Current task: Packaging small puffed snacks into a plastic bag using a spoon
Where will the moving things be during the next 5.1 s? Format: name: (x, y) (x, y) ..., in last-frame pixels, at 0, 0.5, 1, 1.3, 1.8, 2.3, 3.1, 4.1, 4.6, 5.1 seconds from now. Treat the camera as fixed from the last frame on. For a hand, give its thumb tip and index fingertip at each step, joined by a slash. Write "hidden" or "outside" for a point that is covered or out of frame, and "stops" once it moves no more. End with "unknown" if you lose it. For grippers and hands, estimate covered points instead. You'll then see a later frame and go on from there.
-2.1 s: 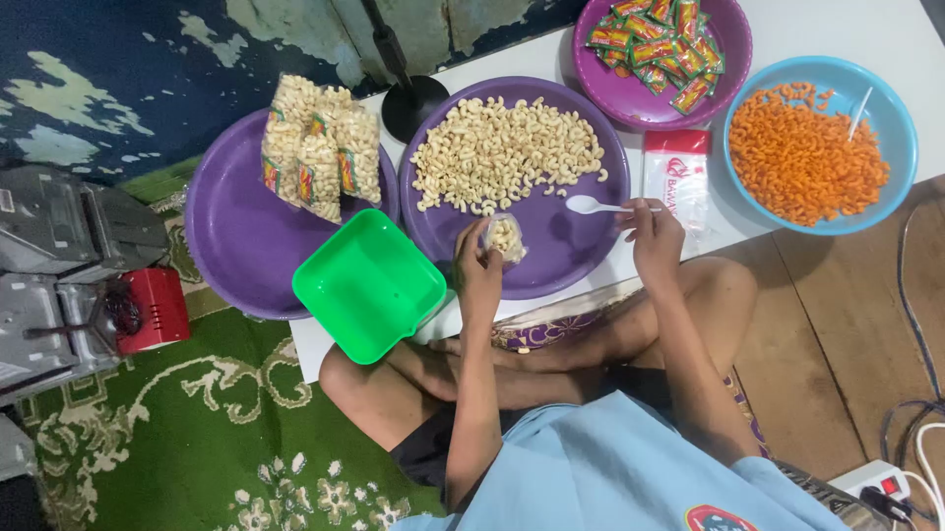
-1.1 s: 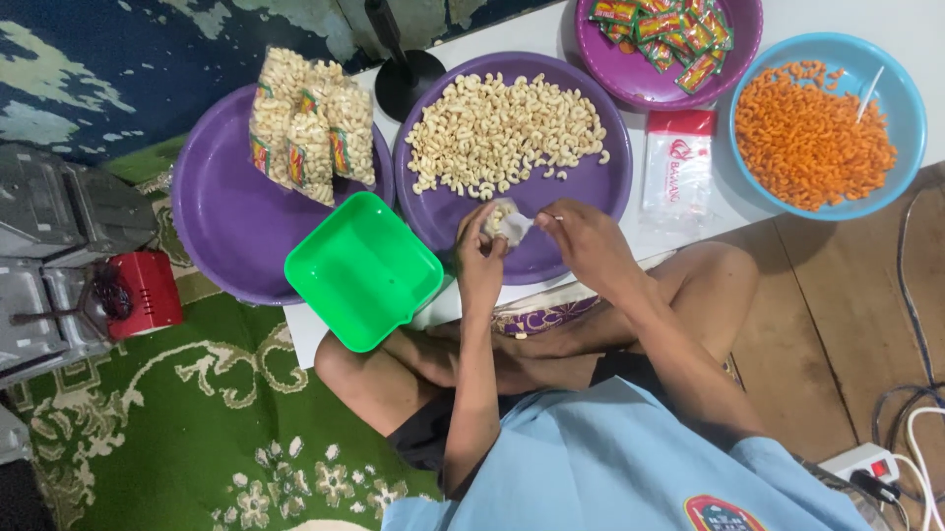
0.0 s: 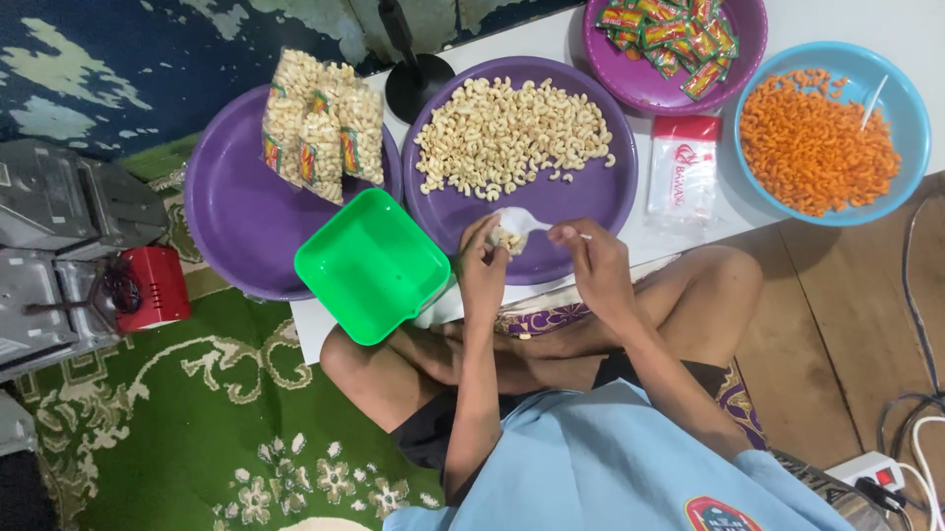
white plastic spoon: (537, 226) (553, 229) (564, 235) (561, 234) (563, 227) (559, 222) (544, 223) (587, 139) (597, 150) (579, 178)
small open clear bag of puffed snacks: (508, 236) (528, 239) (523, 234) (522, 234) (526, 234) (520, 230) (516, 229) stops
left hand: (500, 252)/(498, 216) (518, 255)/(518, 216) (517, 252)/(516, 215) (517, 251)/(517, 215) (510, 244)/(520, 218) (506, 242)/(513, 214) (500, 237)/(497, 226) (492, 230)/(485, 212) (496, 234)/(498, 207) (496, 237)/(496, 208)
right hand: (565, 228)/(550, 235) (572, 231)/(564, 239) (577, 228)/(580, 244) (569, 229)/(576, 239) (591, 216)/(581, 229) (593, 216)/(578, 227) (565, 225)/(556, 235) (617, 149)/(599, 141) (632, 159)/(615, 154) (627, 178)/(606, 177)

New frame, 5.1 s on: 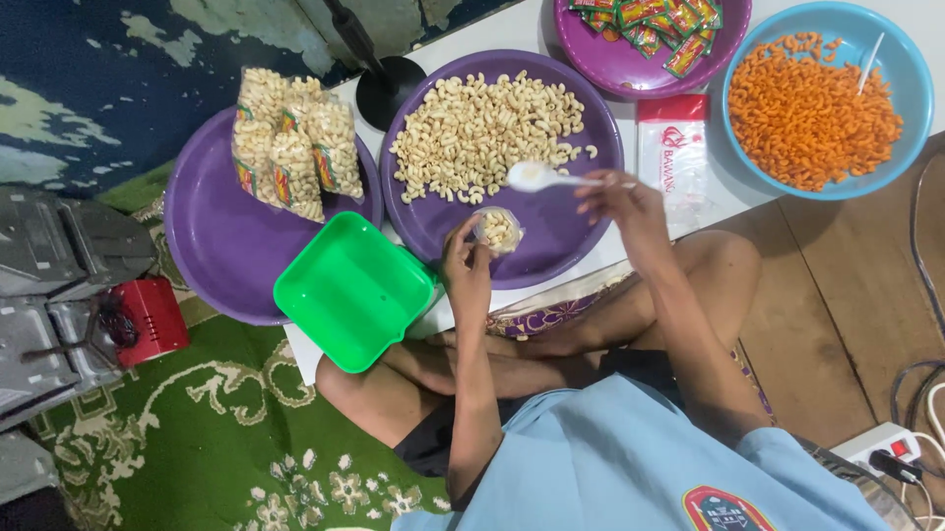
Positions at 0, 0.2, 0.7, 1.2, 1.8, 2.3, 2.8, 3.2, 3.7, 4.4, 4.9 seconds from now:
white plastic spoon: (560, 178) (538, 210) (515, 239) (527, 233) (517, 238) (518, 232) (520, 239) (521, 255) (523, 260) (535, 221) (532, 224)
small open clear bag of puffed snacks: (498, 230) (498, 233) (496, 238) (493, 238) (494, 240) (495, 243) (497, 246) (500, 259) (501, 265) (497, 256) (500, 252)
left hand: (480, 245)/(478, 216) (482, 249)/(477, 217) (485, 255)/(486, 223) (492, 259)/(483, 220) (496, 263)/(484, 224) (494, 261)/(484, 224) (502, 266)/(486, 226) (497, 277)/(488, 239) (492, 287)/(487, 250) (487, 269)/(484, 241) (492, 262)/(477, 234)
right hand: (609, 176)/(588, 175) (576, 214)/(557, 211) (532, 238)/(519, 240) (538, 227)/(540, 232) (526, 231)/(533, 238) (528, 235)/(533, 235) (529, 243)/(534, 246) (530, 259)/(535, 261) (532, 266)/(537, 268) (528, 232)/(519, 235) (515, 247)/(527, 239)

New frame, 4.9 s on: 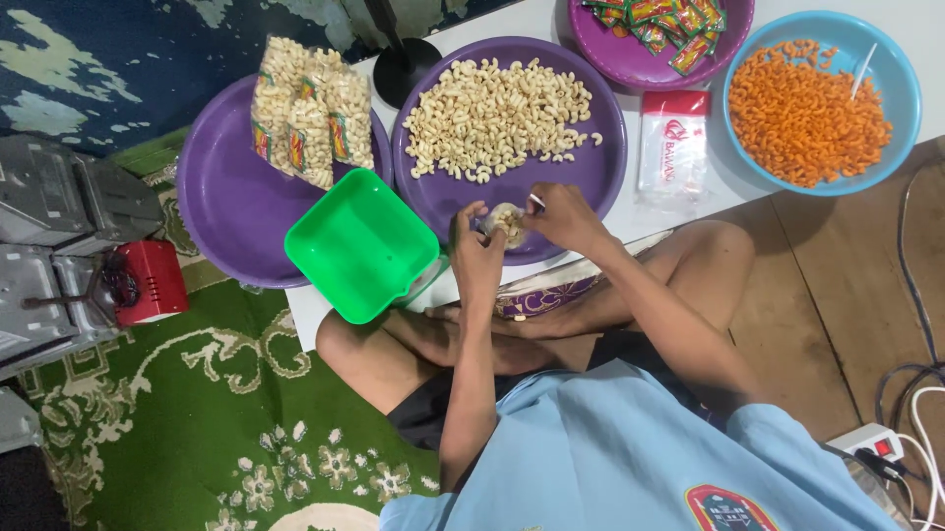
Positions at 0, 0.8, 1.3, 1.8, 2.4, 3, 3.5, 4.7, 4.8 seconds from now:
white plastic spoon: (537, 201) (558, 188) (562, 193) (553, 206) (567, 192) hidden hidden (576, 197) (579, 194)
small open clear bag of puffed snacks: (505, 226) (521, 221) (518, 220) (516, 221) (508, 229) (522, 212) (530, 211) (535, 221) (537, 221)
left hand: (496, 232)/(484, 205) (497, 229)/(505, 217) (495, 222)/(502, 210) (492, 230)/(494, 222) (489, 232)/(492, 214) (514, 232)/(513, 209) (525, 228)/(527, 224) (517, 220)/(515, 211) (512, 221)/(514, 215)
right hand: (519, 223)/(531, 216) (539, 214)/(543, 205) (539, 210)/(537, 205) (544, 216)/(550, 213) (540, 215)/(541, 203) (538, 221)/(541, 224) (553, 229)/(550, 217) (553, 221)/(556, 216) (553, 219)/(562, 212)

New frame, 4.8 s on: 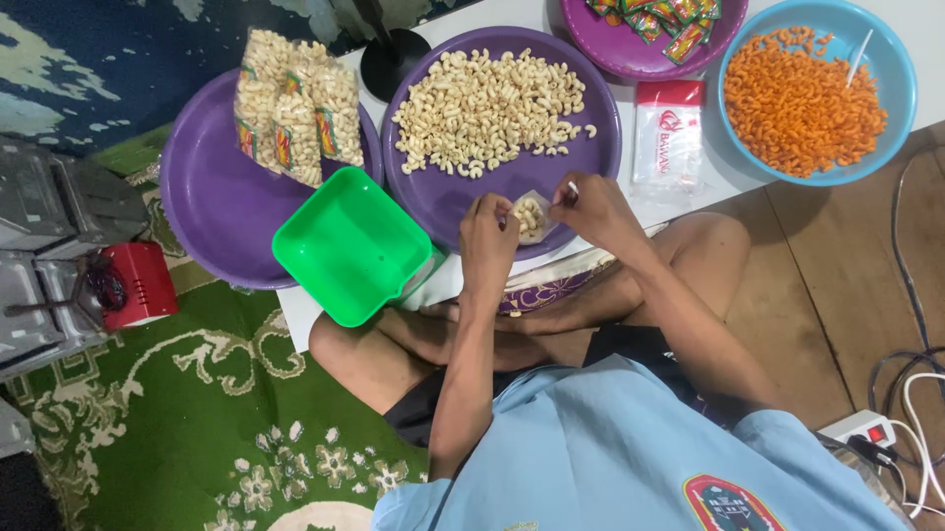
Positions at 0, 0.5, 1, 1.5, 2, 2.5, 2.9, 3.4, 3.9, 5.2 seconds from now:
white plastic spoon: (573, 189) (577, 196) (546, 199) (536, 216) (549, 207) (536, 202) (537, 199) (542, 198) (542, 208) (530, 208)
small open clear bag of puffed snacks: (530, 217) (523, 220) (522, 216) (517, 216) (513, 212) (517, 213) (514, 213) (517, 211) (511, 207) (513, 204)
left hand: (505, 217)/(507, 211) (499, 216)/(502, 214) (499, 215)/(498, 211) (489, 216)/(493, 215) (506, 228)/(504, 197) (509, 226)/(506, 189) (504, 227)/(503, 187) (506, 227)/(504, 188) (502, 224)/(498, 185) (508, 225)/(505, 178)
right hand: (547, 214)/(556, 207) (598, 148)/(563, 164) (550, 198)/(547, 195) (543, 216)/(536, 213) (563, 195)/(555, 202) (547, 191)/(538, 199) (552, 190)/(538, 196) (551, 198)/(543, 195) (556, 209)/(544, 205) (536, 218)/(528, 211)

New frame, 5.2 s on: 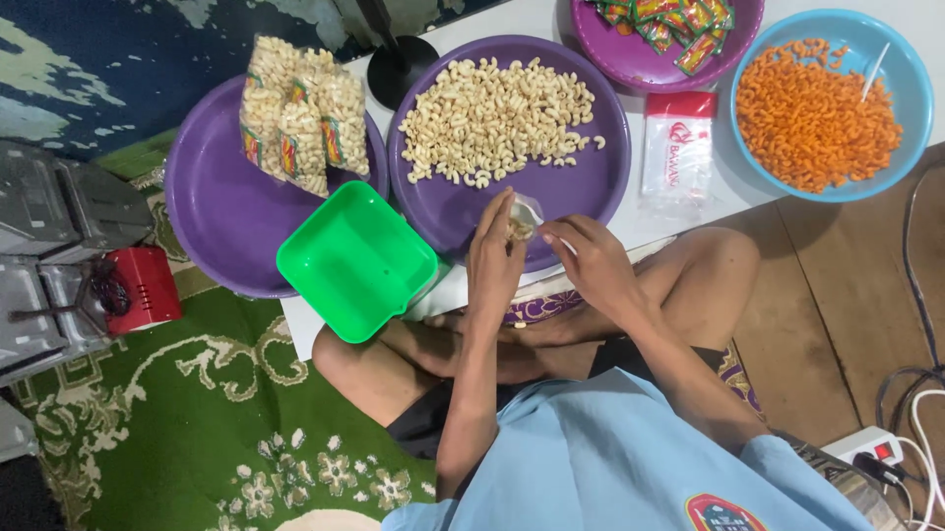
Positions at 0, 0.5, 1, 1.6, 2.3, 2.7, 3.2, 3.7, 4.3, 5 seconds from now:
white plastic spoon: (539, 224) (541, 215) (607, 157) (586, 141) (558, 194) (538, 203) (546, 212) (535, 220) (531, 210) (529, 213)
small open clear bag of puffed snacks: (521, 220) (510, 218) (507, 207) (510, 212) (508, 208) (505, 215) (507, 222) (497, 222) stops
left hand: (516, 241)/(514, 193) (502, 235)/(506, 192) (488, 228)/(495, 204) (488, 227)/(497, 208) (485, 220)/(498, 206) (492, 231)/(489, 197) (502, 243)/(494, 205) (492, 243)/(491, 204) stops
right hand: (544, 235)/(537, 227) (554, 212)/(537, 222) (632, 146)/(622, 155) (610, 142)/(595, 140) (592, 183)/(577, 190) (557, 211)/(543, 206) (567, 207)/(557, 212) (555, 210)/(546, 221) (551, 207)/(539, 216) (546, 221)/(534, 220)

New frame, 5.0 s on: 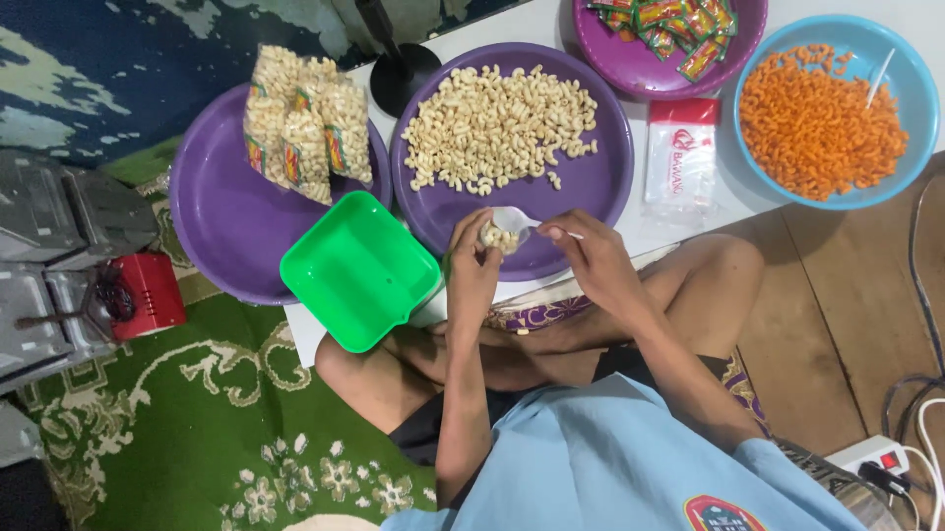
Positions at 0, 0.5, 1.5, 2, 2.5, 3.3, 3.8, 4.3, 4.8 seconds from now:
white plastic spoon: (533, 223) (524, 229) (574, 174) (550, 220) (531, 232) (529, 232) (527, 241) (529, 227) (526, 230)
right hand: (550, 231)/(537, 229) (541, 243)/(525, 234) (606, 172)/(594, 172) (582, 218)/(566, 216) (545, 239)/(537, 237) (547, 229)/(543, 235) (554, 236)/(544, 238) (554, 226)/(544, 230) (552, 221)/(541, 233)

